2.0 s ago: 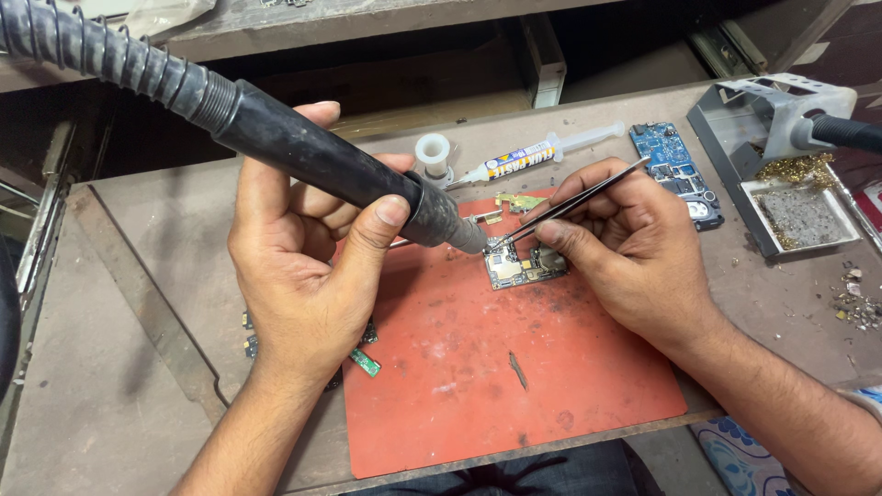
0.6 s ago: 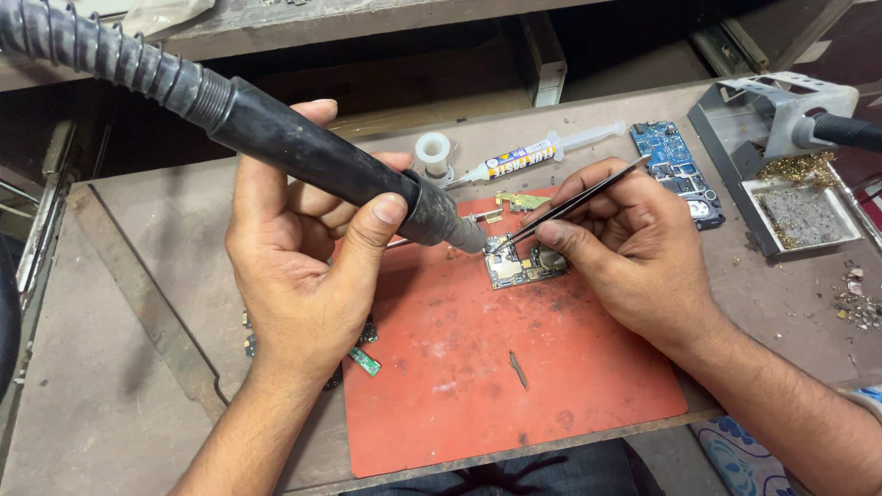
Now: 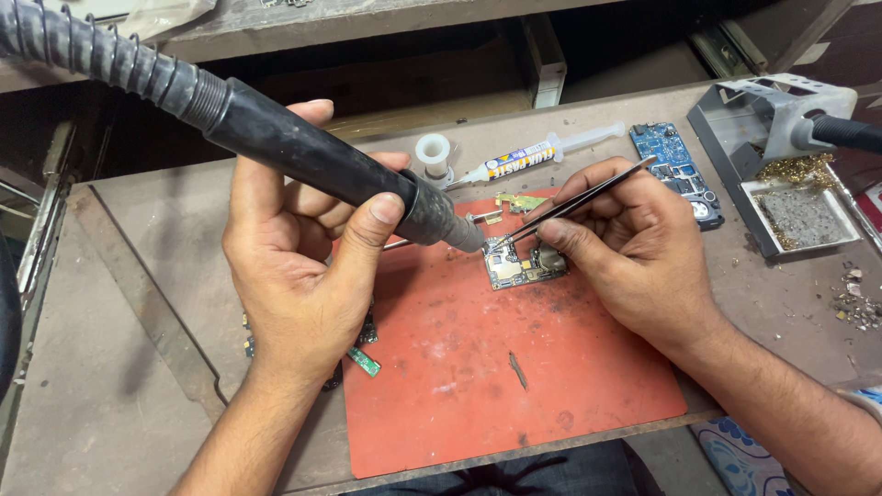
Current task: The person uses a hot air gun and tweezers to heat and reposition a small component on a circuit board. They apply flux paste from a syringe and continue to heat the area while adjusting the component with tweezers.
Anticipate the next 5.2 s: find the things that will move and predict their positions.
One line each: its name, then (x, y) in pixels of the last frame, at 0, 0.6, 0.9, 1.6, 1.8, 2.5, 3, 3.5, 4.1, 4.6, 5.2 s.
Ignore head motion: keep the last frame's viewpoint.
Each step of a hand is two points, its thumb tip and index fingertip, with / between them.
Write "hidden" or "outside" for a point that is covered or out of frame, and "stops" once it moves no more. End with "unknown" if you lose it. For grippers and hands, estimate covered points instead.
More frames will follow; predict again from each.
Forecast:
right hand: (551, 228)/(560, 199) (552, 226)/(560, 195) (556, 222)/(562, 189) (560, 217)/(563, 189) stops

